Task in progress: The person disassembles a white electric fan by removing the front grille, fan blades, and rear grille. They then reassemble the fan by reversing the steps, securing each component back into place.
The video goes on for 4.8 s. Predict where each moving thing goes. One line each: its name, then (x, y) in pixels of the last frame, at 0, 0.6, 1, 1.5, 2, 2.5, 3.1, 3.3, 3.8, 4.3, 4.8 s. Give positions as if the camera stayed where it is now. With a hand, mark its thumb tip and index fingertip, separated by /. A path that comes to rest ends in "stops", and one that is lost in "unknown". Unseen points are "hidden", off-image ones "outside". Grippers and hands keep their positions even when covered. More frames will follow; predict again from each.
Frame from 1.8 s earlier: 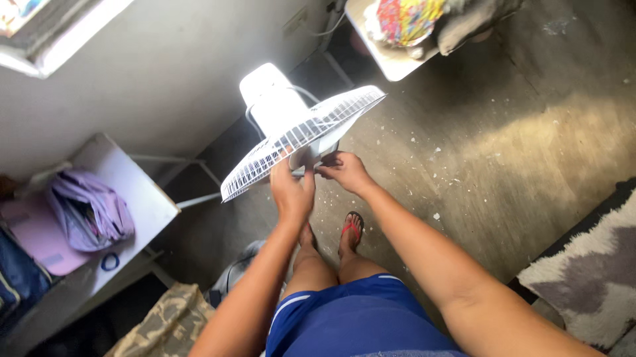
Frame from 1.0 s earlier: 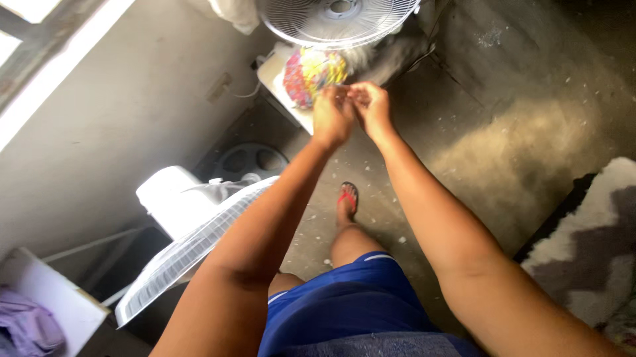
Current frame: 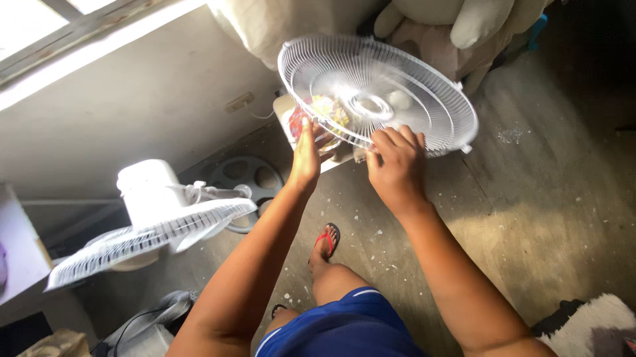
white wire front fan grille: (376, 99) (332, 335) outside outside (207, 334) (203, 340) (229, 318) (230, 312) outside outside (150, 287)
left hand: (305, 121)/(325, 120) (232, 311)/(203, 289) (222, 351)/(199, 319) outside/(159, 352) outside outside (139, 325)/(152, 333) (137, 323)/(153, 322) (175, 322)/(182, 317) outside (48, 293)/(55, 287)
right hand: (369, 151)/(375, 150) (342, 283)/(367, 293) (299, 319)/(320, 308) (209, 319)/(219, 311) (299, 237)/(288, 247) (297, 246)/(298, 261) (299, 230)/(304, 246) (302, 227)/(307, 242) (203, 334)/(192, 323) (255, 262)/(267, 272) (258, 204)/(259, 215)

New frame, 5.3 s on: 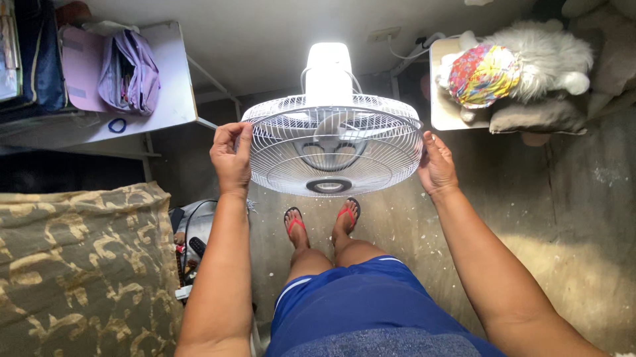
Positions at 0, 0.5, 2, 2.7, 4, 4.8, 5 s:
white wire front fan grille: (331, 154) (333, 155) (346, 144) (333, 141) (329, 140) (324, 142) (324, 143)
white electric stand fan: (330, 97) (330, 97) (330, 97) (338, 101) (342, 100) stops
left hand: (250, 128)/(248, 127) (256, 129)/(255, 129) (326, 140)/(333, 120) (421, 125)/(423, 119) stops
right hand: (428, 134)/(416, 135) (434, 140)/(425, 140) (428, 133)/(431, 127) (427, 130)/(431, 122) (430, 128)/(432, 117) (427, 124)/(430, 131) (426, 123)/(429, 130)

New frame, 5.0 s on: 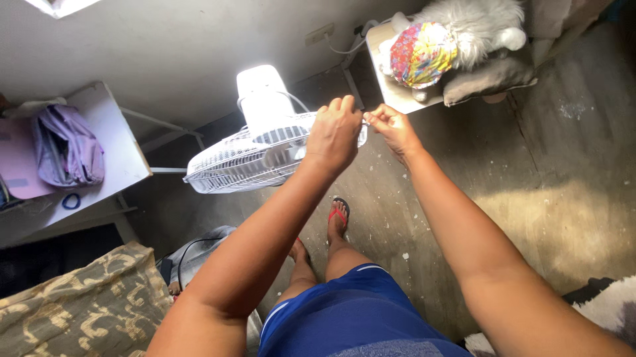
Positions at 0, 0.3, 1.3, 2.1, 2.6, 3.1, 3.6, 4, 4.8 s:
white wire front fan grille: (268, 167) (251, 175) (265, 158) (240, 160) (234, 158) (228, 163) (228, 163) (273, 178) (262, 177)
white electric stand fan: (270, 121) (253, 119) (223, 128) (203, 127) (203, 125) (205, 126) (205, 126) (257, 143) (249, 145)
left hand: (353, 126)/(355, 124) (304, 120)/(305, 97) (189, 163)/(201, 160) (185, 165)/(195, 159) (189, 159)/(195, 161) (185, 167)/(194, 161) (254, 175)/(257, 169) (264, 169)/(268, 165) (259, 178)/(260, 171)
right hand: (366, 115)/(372, 120) (337, 123)/(339, 117) (178, 167)/(181, 160) (172, 165)/(179, 161) (173, 162)/(181, 161) (168, 176)/(146, 148) (279, 195)/(273, 195) (294, 162)/(286, 158) (290, 157)/(279, 151)

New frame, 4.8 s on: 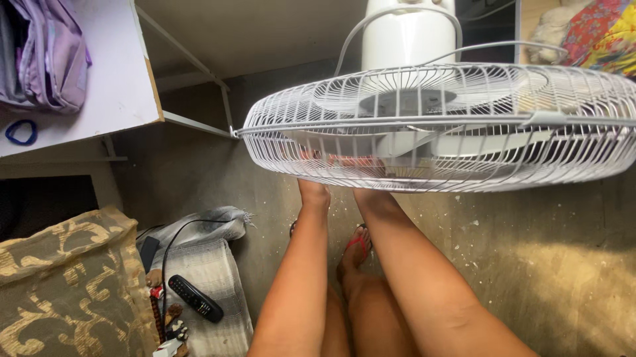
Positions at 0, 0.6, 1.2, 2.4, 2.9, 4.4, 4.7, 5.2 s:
white wire front fan grille: (437, 157) (438, 161) (434, 147) (501, 152) (456, 155) (437, 172) (448, 173) (442, 169)
white electric stand fan: (412, 71) (422, 81) (445, 50) (508, 35) (443, 57) (418, 91) stops
left hand: (305, 154)/(307, 145) (296, 154)/(298, 143) (578, 168)/(561, 72) outside/(634, 78) (540, 225)/outside (306, 149)/(309, 144) (309, 148)/(311, 144) (320, 156)/(319, 153)
right hand: (373, 135)/(357, 122) (390, 138)/(372, 122) (480, 136)/(462, 114) (498, 118)/(461, 98) (376, 125)/(348, 116) (382, 141)/(357, 127) (385, 143)/(360, 128) (381, 138)/(357, 122)

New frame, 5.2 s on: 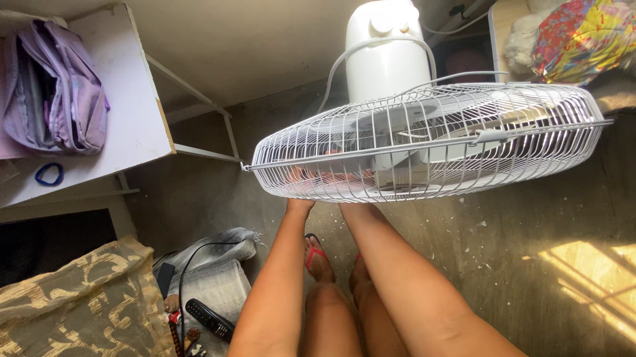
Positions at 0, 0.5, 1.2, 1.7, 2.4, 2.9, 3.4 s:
white wire front fan grille: (425, 171) (409, 161) (390, 182) (392, 156) (456, 171) (439, 148) (448, 155)
white electric stand fan: (396, 101) (388, 93) (385, 120) (396, 96) (460, 92) (444, 80) (452, 87)
left hand: (314, 170)/(313, 166) (313, 170)/(313, 172) (236, 202)/(211, 177) (267, 130)/(226, 128) (486, 169)/(448, 61) (517, 86)/(440, 16) (524, 108)/(447, 33)
right hand: (367, 148)/(344, 135) (363, 147)/(340, 133) (589, 149)/(560, 121) (587, 77)/(533, 68) unknown

